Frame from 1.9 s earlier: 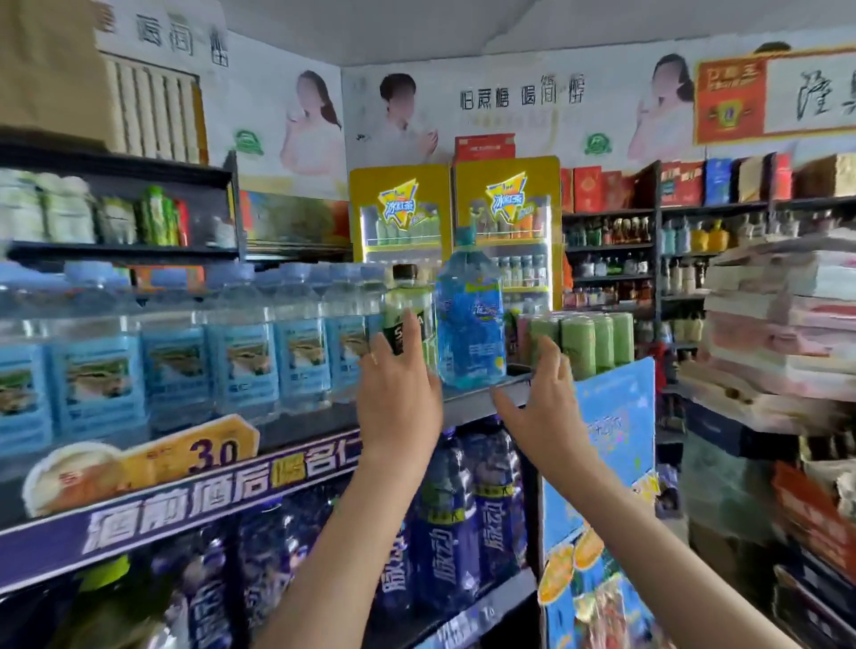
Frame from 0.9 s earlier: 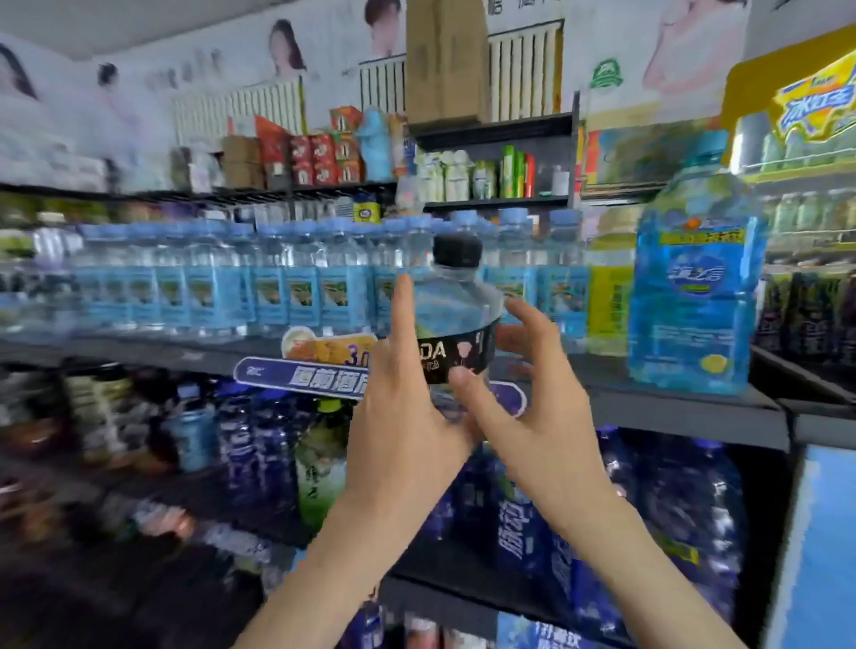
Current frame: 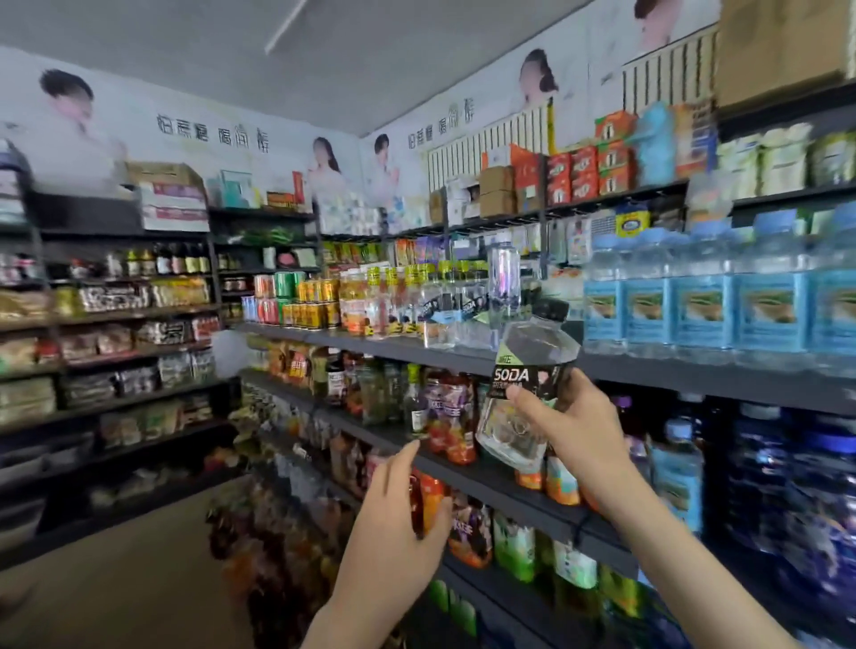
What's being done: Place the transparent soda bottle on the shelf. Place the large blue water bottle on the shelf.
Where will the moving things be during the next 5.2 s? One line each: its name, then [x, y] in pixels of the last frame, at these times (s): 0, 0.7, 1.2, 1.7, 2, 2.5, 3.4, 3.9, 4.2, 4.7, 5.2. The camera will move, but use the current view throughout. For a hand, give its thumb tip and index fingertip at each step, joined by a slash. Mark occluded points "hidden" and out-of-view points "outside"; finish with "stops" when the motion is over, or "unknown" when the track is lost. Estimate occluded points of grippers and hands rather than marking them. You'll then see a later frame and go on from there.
clear soda bottle with green and black label: [527, 385] [462, 313] [463, 313] [444, 308] [444, 308] hidden hidden hidden hidden hidden hidden
left hand: [452, 486]/[418, 423] [411, 341]/[406, 316] [435, 328]/[423, 297] [427, 329]/[416, 302] [438, 345]/[440, 322] [703, 434]/[699, 377] unknown
right hand: [507, 388]/[526, 372] [449, 313]/[478, 301] [465, 316]/[487, 294] [446, 321]/[467, 295] [452, 335]/[466, 308] [763, 429]/[818, 381] unknown

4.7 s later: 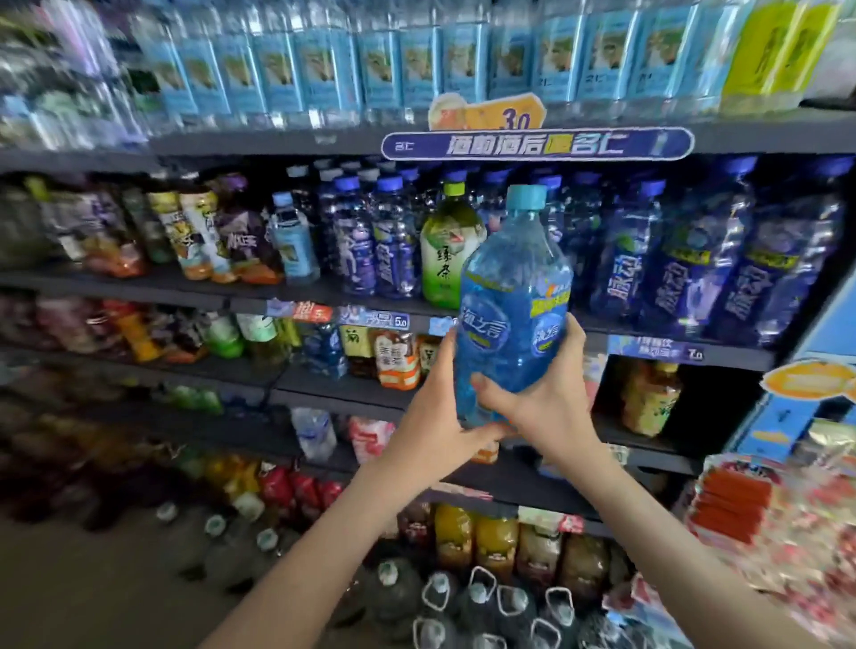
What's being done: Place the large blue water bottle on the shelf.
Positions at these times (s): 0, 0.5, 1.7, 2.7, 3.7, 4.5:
large blue water bottle: [512, 308] [349, 417] [225, 433] [209, 410] stops
large blue water bottle: [324, 348] [324, 348] [324, 348] [324, 348] [333, 343] [236, 412]
left hand: [513, 421]/[474, 327] [351, 494]/[326, 420] [204, 439]/[206, 427] [182, 409]/[181, 395] [286, 365]/[287, 337] [195, 435]/[196, 411]
right hand: [476, 376]/[541, 314] [317, 459]/[366, 417] [205, 457]/[241, 433] [196, 416]/[201, 403] [305, 347]/[343, 341] [196, 437]/[251, 419]

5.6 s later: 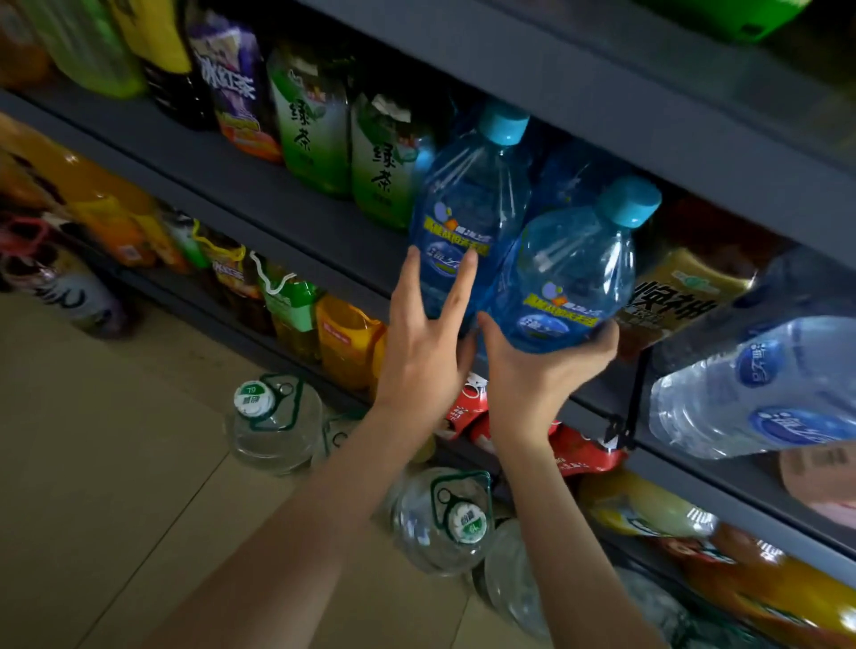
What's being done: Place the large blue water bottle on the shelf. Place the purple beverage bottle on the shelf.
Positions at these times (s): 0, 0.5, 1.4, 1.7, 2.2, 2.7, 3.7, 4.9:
left hand: [473, 324]/[467, 253] [458, 361]/[447, 263] unknown
right hand: [477, 317]/[593, 310] [512, 357]/[603, 314] unknown

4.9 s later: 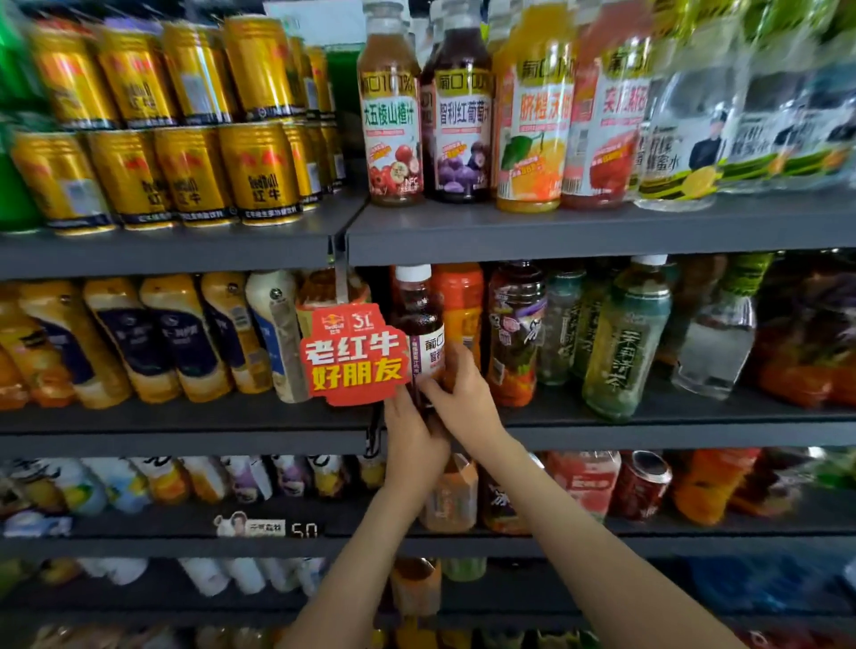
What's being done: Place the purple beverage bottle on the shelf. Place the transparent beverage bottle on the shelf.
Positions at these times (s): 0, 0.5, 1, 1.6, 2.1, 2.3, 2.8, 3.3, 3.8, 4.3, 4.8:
purple grape juice bottle with white cap: [419, 332] [439, 339] [512, 353] [461, 89] [454, 97] [459, 97] [463, 143] stops
iced tea bottle with purple cap: [515, 335] [515, 335] [515, 335] [515, 335] [515, 335] [515, 335] [515, 335] [510, 332] [492, 405] [216, 506] [56, 567]
left hand: [443, 406]/[407, 355] [423, 440]/[419, 380] [381, 368]/[387, 335] [334, 208]/[339, 171] [373, 186]/[361, 126] [380, 196]/[364, 140] [439, 371]/[434, 327] [402, 371]/[391, 303] [391, 419]/[388, 352] [194, 579]/[197, 500] [11, 637]/[19, 579]
right hand: [418, 376]/[446, 338] [417, 377]/[457, 354] [465, 405]/[504, 359] [420, 122]/[455, 139] [426, 186]/[482, 60] [439, 189]/[498, 101] [496, 354]/[550, 302] [491, 312]/[545, 262] [450, 420]/[509, 346] [149, 547]/[168, 446] outside/[36, 511]

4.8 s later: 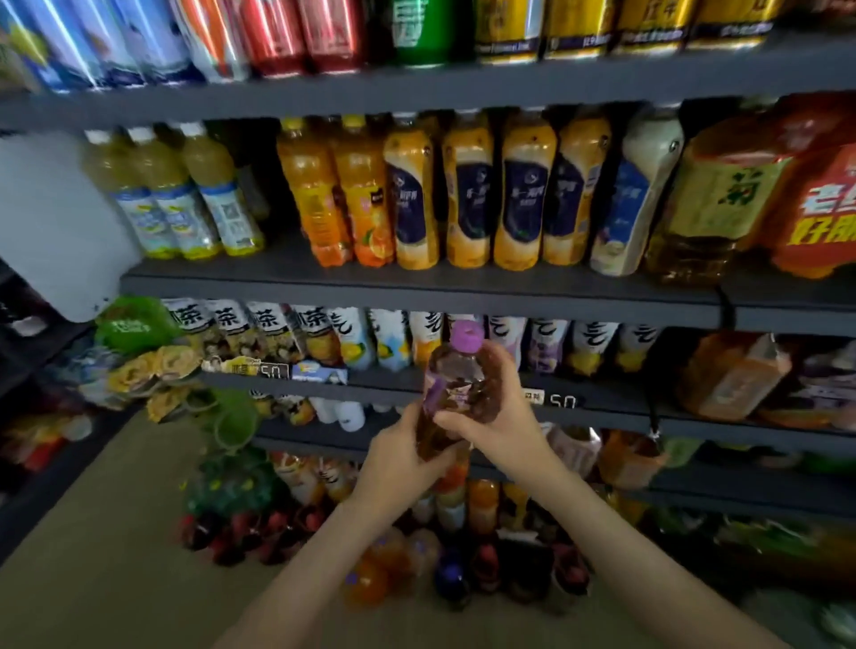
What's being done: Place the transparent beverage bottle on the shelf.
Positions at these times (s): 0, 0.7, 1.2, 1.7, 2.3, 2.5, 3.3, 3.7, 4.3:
iced tea bottle with purple cap: [457, 395] [692, 509] outside outside outside outside outside outside hidden
left hand: [463, 440]/[442, 399] [570, 494]/[563, 463] outside outside outside outside outside outside outside
right hand: [430, 416]/[469, 343] [628, 496]/[658, 466] outside outside outside outside outside outside outside

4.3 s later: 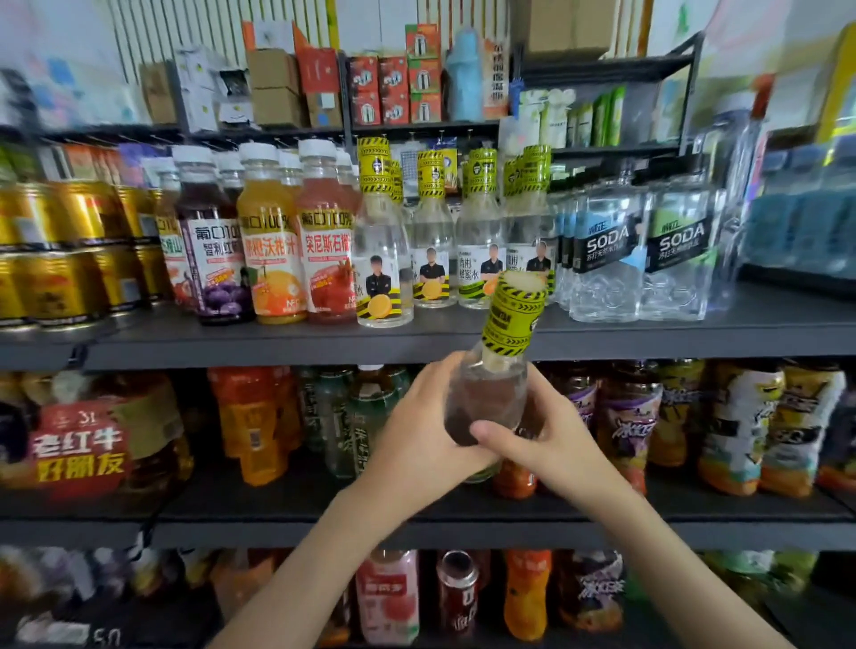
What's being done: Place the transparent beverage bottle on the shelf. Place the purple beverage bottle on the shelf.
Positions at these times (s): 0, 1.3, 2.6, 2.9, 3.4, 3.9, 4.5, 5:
clear bottle with yellow striped cap: [492, 375] [485, 233] stops
iced tea bottle with purple cap: [629, 426] [629, 426] [608, 445] [589, 460] [608, 447] [632, 410] [656, 410] [654, 414]
green tea bottle with white cap: hidden hidden [634, 399] [629, 389] [701, 424] [753, 423] [742, 451] [718, 445]
left hand: [511, 444]/[499, 354] [465, 411]/[456, 368] [643, 454]/[576, 437] [629, 469]/[549, 442] [649, 462]/[563, 424] [655, 436]/[589, 403] [658, 474]/[641, 401] [640, 488]/[647, 425]
right hand: [468, 428]/[476, 368] [501, 406]/[509, 367] [637, 442]/[671, 403] [605, 422]/[653, 393] [677, 462]/[706, 422] [727, 463]/[750, 427] [718, 486]/[739, 449] [700, 481]/[717, 444]

